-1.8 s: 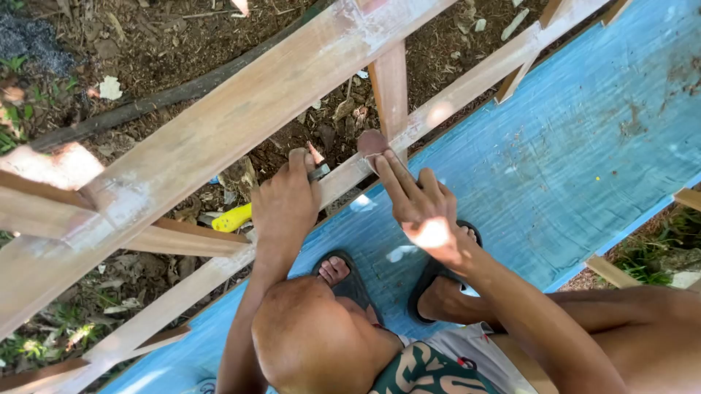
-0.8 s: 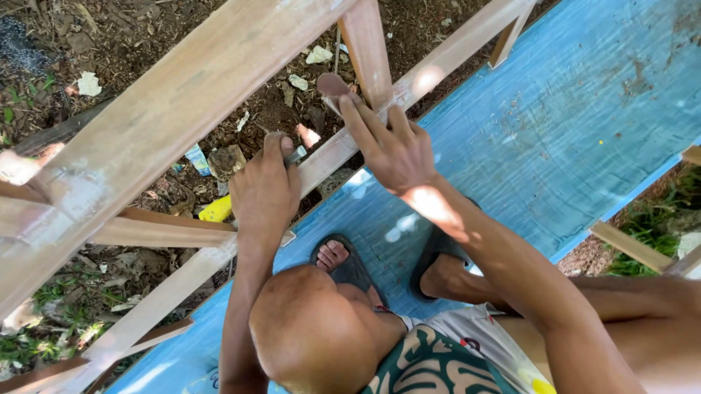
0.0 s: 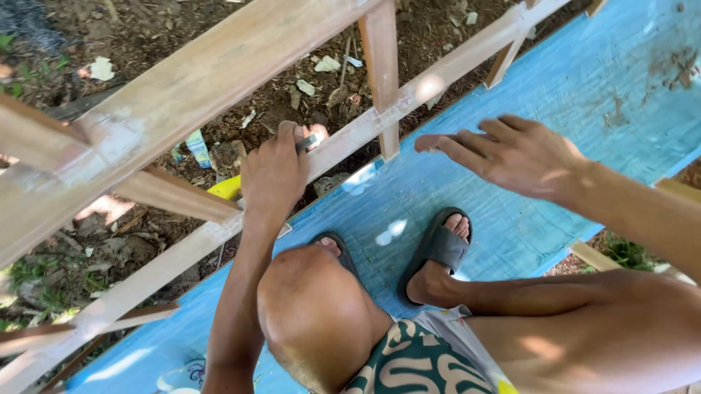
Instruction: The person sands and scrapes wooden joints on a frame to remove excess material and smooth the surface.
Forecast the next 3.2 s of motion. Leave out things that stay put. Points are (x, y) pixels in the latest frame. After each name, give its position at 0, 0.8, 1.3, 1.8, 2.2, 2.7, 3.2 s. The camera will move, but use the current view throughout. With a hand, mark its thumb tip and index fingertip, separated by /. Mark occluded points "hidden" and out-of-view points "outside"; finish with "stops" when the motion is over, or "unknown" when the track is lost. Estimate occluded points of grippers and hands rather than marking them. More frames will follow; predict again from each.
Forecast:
yellow-handled metal scraper: (254, 173) (262, 169) (266, 167) (266, 167) (273, 163) (214, 213) (178, 172)
folded reddish-brown sandpaper: (432, 144) (376, 138) (410, 118) (400, 164) (395, 141) (378, 141) (376, 141)
left hand: (298, 143)/(292, 138) (308, 144)/(295, 138) (312, 138)/(299, 131) (309, 139)/(302, 131) (315, 144)/(307, 134) (233, 121)/(255, 103) (186, 37)/(194, 8)
right hand: (479, 148)/(445, 141) (395, 125)/(379, 130) (430, 116)/(412, 114) (408, 155)/(406, 159) (411, 136)/(397, 132) (396, 133)/(377, 134) (402, 135)/(373, 133)

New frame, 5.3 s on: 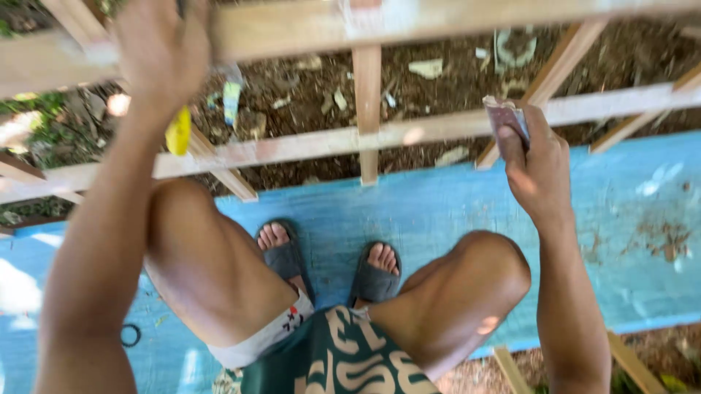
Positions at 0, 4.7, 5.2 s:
yellow-handled metal scraper: hidden (428, 56) (440, 104)
folded reddish-brown sandpaper: (506, 120) (351, 226) (351, 226)
right hand: (508, 128)/(509, 104) (430, 83)/(439, 58) (442, 130)/(441, 89)

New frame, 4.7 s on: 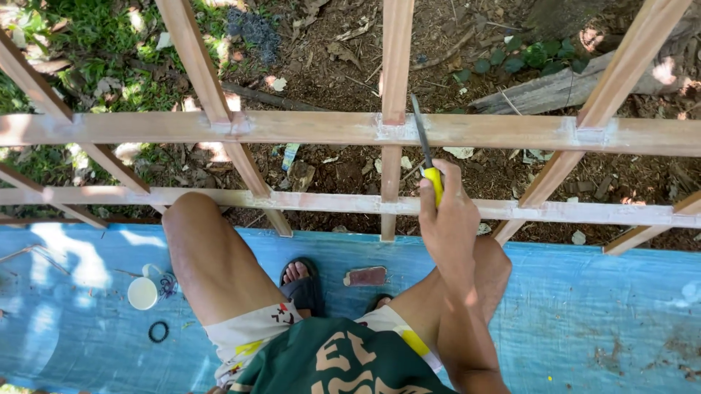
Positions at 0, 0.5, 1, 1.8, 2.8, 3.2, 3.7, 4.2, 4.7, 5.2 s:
yellow-handled metal scraper: (428, 161) (433, 194) (422, 178) (418, 180) (418, 177) (418, 169) (413, 164) (412, 156) (413, 159) (415, 165)
right hand: (427, 179)/(437, 163) (431, 212)/(435, 184) (423, 209)/(424, 178) (414, 207)/(415, 188) (414, 210)/(420, 176) (413, 210)/(422, 173) (407, 204)/(417, 165) stops

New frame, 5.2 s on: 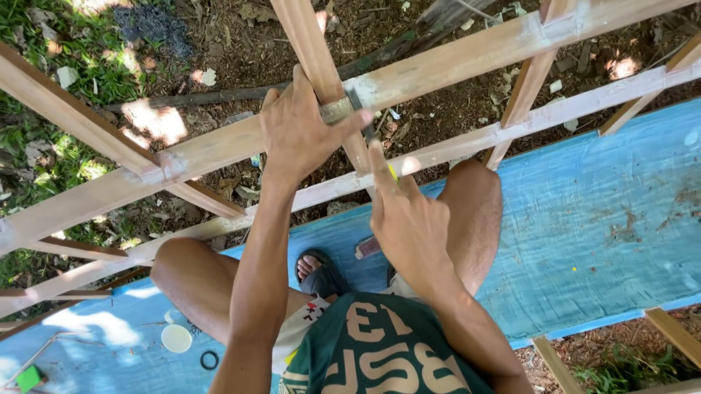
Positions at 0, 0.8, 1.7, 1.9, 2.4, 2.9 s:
yellow-handled metal scraper: (373, 142) (369, 143) (371, 159) (367, 161) (369, 165) (360, 170)
left hand: (370, 112)/(320, 95) (366, 114)/(316, 96) (372, 134)/(319, 100) (372, 131)/(316, 100) (371, 137)/(307, 78) (358, 144)/(310, 103)
right hand: (379, 186)/(375, 142) (376, 185)/(373, 143) (376, 203)/(375, 162) (368, 203)/(371, 168) (377, 208)/(372, 165) (370, 211)/(365, 174)

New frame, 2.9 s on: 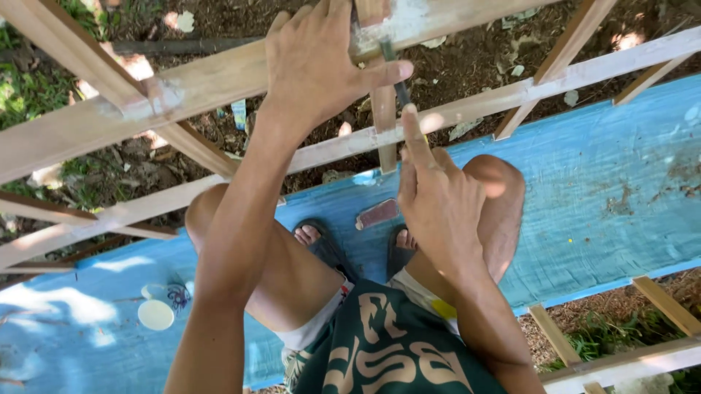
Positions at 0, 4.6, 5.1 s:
yellow-handled metal scraper: (407, 105) (393, 108) (382, 101)
right hand: (411, 158)/(414, 110) (398, 161)/(402, 104) (384, 146)/(385, 109)

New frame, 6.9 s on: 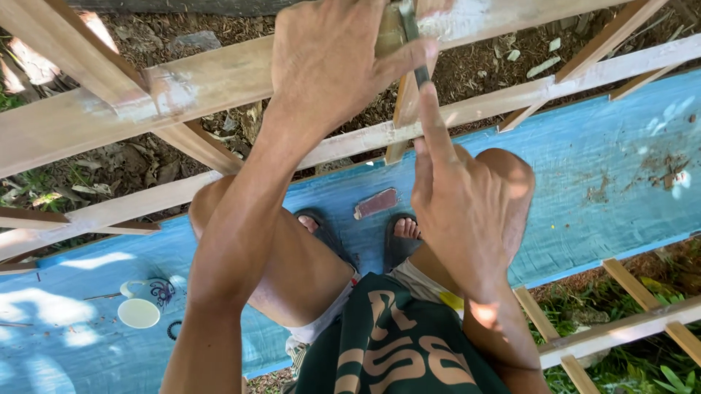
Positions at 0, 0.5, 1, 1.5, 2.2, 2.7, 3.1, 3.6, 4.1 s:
yellow-handled metal scraper: (426, 85) (421, 90) (432, 116) (423, 118) (424, 107) (428, 105) (432, 106) (434, 112) (432, 103)
left hand: (434, 43)/outside (431, 46)/outside (445, 75)/outside (415, 78)/(404, 62) (439, 74)/(460, 51) (441, 74)/(446, 57) (445, 74)/(452, 72) (442, 76)/(449, 62) (442, 59)/(437, 83)
right hand: (422, 142)/(436, 89) (415, 152)/(431, 96) (429, 164)/(442, 115) (420, 168)/(426, 116) (421, 163)/(430, 109) (425, 160)/(432, 102) (430, 153)/(440, 101) (433, 164)/(442, 113) (426, 153)/(439, 105)

